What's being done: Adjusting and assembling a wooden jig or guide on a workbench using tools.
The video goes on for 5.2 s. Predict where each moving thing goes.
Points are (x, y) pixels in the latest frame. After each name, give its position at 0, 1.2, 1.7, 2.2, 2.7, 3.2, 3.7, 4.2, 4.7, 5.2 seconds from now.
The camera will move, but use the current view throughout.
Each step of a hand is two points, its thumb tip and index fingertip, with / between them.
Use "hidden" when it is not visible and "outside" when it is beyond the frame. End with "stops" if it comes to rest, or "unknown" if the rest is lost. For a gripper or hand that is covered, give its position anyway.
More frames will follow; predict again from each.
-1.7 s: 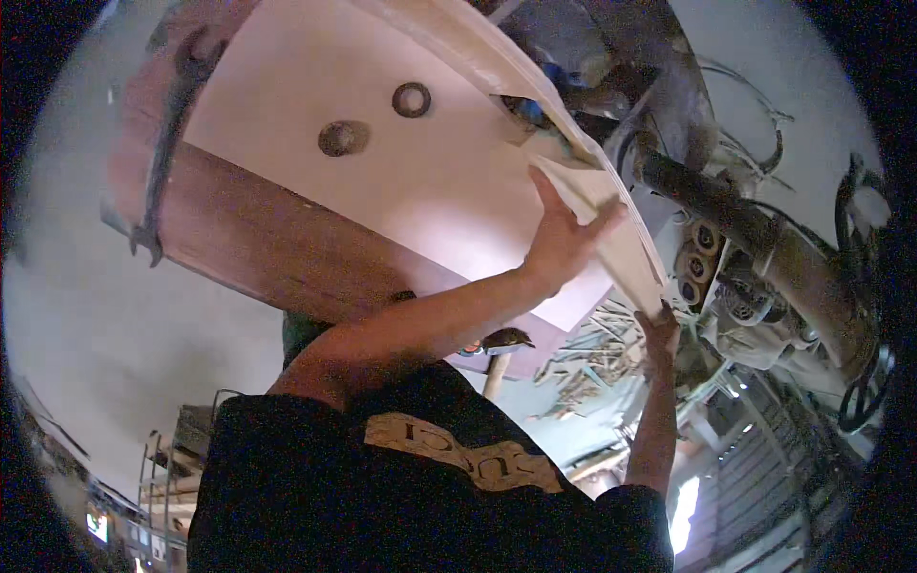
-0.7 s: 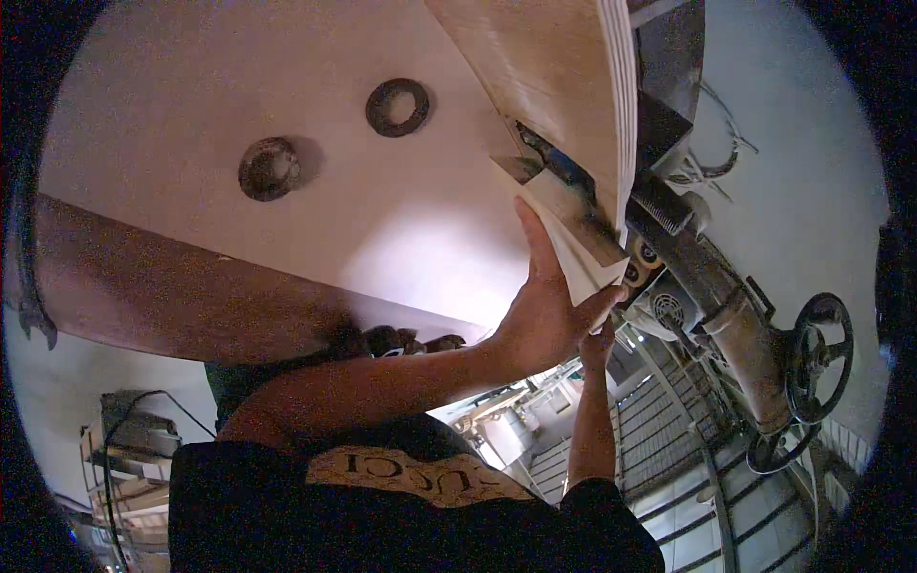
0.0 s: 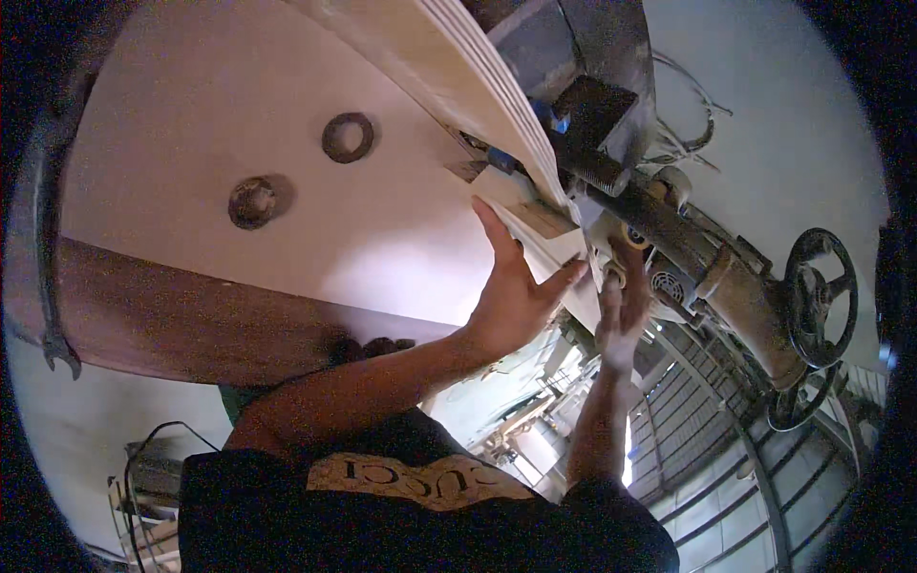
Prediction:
long wooden board with angled end: (570, 265) (557, 253) (547, 274) (550, 278) (561, 255) (562, 257) (565, 261) (559, 255) (568, 271) (567, 263)
left hand: (578, 263)/(469, 199) (513, 259)/(453, 209) (534, 248)/(459, 183) (530, 258)/(464, 185) (553, 230)/(454, 180) (555, 224)/(452, 175) (556, 232)/(455, 174) (551, 229)/(471, 169) (492, 195)/(496, 187) (490, 158)/(491, 160)
right hand: (610, 279)/(622, 244) (539, 268)/(594, 237) (540, 280)/(586, 251) (541, 282)/(591, 251) (540, 276)/(600, 242) (539, 277)/(598, 246) (539, 277)/(599, 247) (539, 270)/(598, 241) (550, 275)/(592, 254) (548, 262)/(585, 244)

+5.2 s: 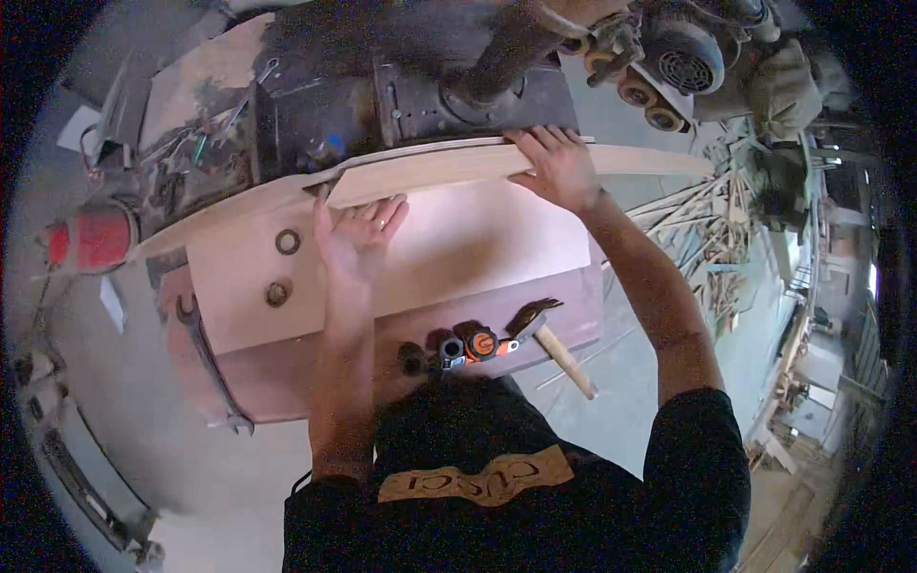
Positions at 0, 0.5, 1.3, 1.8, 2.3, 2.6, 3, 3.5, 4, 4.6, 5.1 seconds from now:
long wooden board with angled end: (509, 162) (501, 163) (471, 159) (480, 163) (478, 159) (479, 167) (488, 154) (520, 161) (511, 153) (455, 162) (436, 170)
claw hammer with wooden handle: (553, 344) (553, 344) (553, 344) (553, 344) (553, 344) (553, 344) (553, 344) (559, 341) (482, 117) (309, 37) (325, 31)
left hand: (318, 194)/(367, 177) (409, 165)/(416, 168) (459, 159)/(440, 172) (478, 161)/(435, 194) (500, 161)/(455, 164) (489, 168)/(440, 186) (441, 154)/(434, 161) (425, 156)/(426, 153) (454, 153)/(439, 172) (476, 164)/(428, 197) (461, 160)/(408, 203)
right hand: (515, 175)/(512, 133) (514, 176)/(509, 131) (517, 176)/(513, 126) (517, 145)/(522, 129) (487, 80)/(475, 68) (487, 81)/(460, 67) (565, 247)/(560, 242) (551, 348)/(554, 318) (500, 143)/(485, 99) (320, 48)/(313, 39) (326, 33)/(316, 26)

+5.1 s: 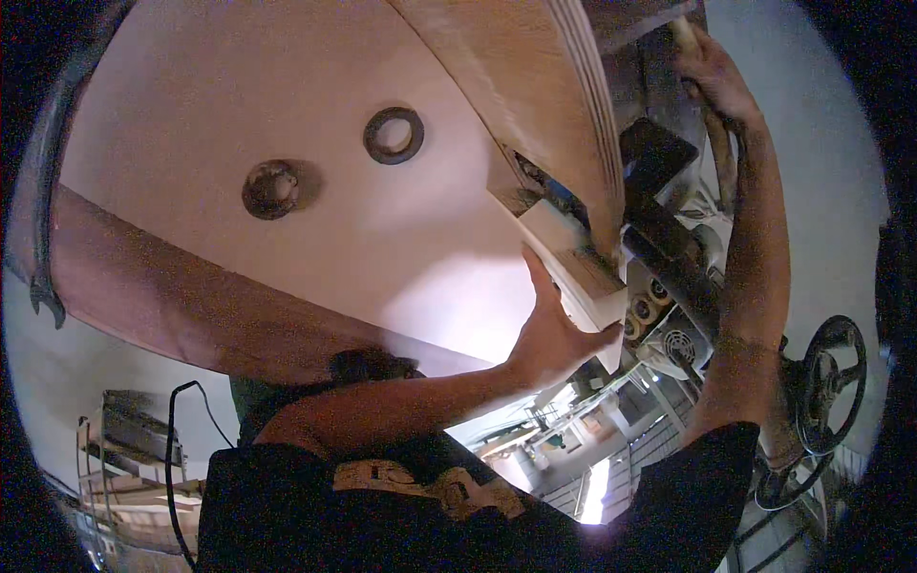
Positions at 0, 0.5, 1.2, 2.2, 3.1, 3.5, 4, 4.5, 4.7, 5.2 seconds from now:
claw hammer with wooden handle: (696, 64) (698, 66) (724, 155) (711, 144) (760, 165) (656, 450) (475, 399) (486, 396) (485, 395) (476, 378)
left hand: (615, 327)/(519, 247) (613, 327)/(518, 245) (607, 330)/(528, 249) (612, 333)/(527, 245) (611, 328)/(566, 269) (613, 316)/(530, 238) (608, 308)/(522, 237) (609, 310)/(519, 237) (608, 310)/(525, 232) (615, 314)/(521, 239)
right hand: (683, 51)/(678, 23) (677, 57)/(676, 28) (707, 166)/(708, 134) (704, 174)/(700, 125) (751, 189)/(749, 169) (615, 451)/(631, 419) (465, 399)/(468, 381) (457, 382)/(463, 365) (456, 382)/(461, 372) (456, 385)/(464, 376)

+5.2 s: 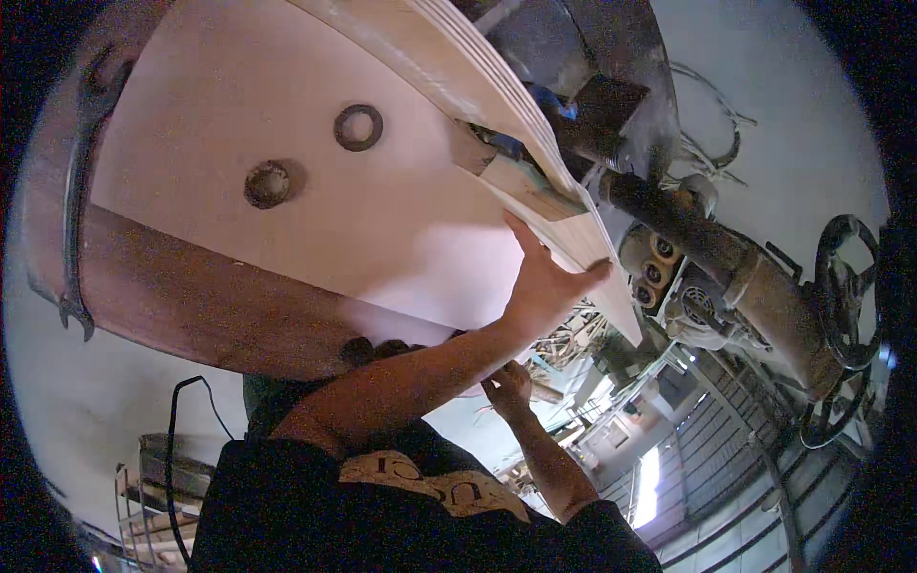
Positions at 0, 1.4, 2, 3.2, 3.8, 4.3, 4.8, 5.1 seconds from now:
long wooden board with angled end: (580, 246) (589, 265) (587, 267) (586, 259) stops
claw hammer with wooden handle: (494, 365) (489, 374) (489, 377) (481, 364) (499, 366) (475, 353) stops
left hand: (607, 265)/(504, 213) (608, 291)/(518, 225) (613, 295)/(520, 232) (608, 285)/(514, 225) (597, 263)/(507, 203) (568, 205)/(537, 187) (570, 190)/(516, 155) (577, 197)/(513, 160)
right hand: (477, 376)/(483, 366) (510, 374)/(500, 364) (486, 389)/(495, 369) (489, 377)/(495, 358) (466, 374)/(470, 361) (588, 440)/(604, 433) (608, 416)/(631, 410) (598, 295)/(623, 277)

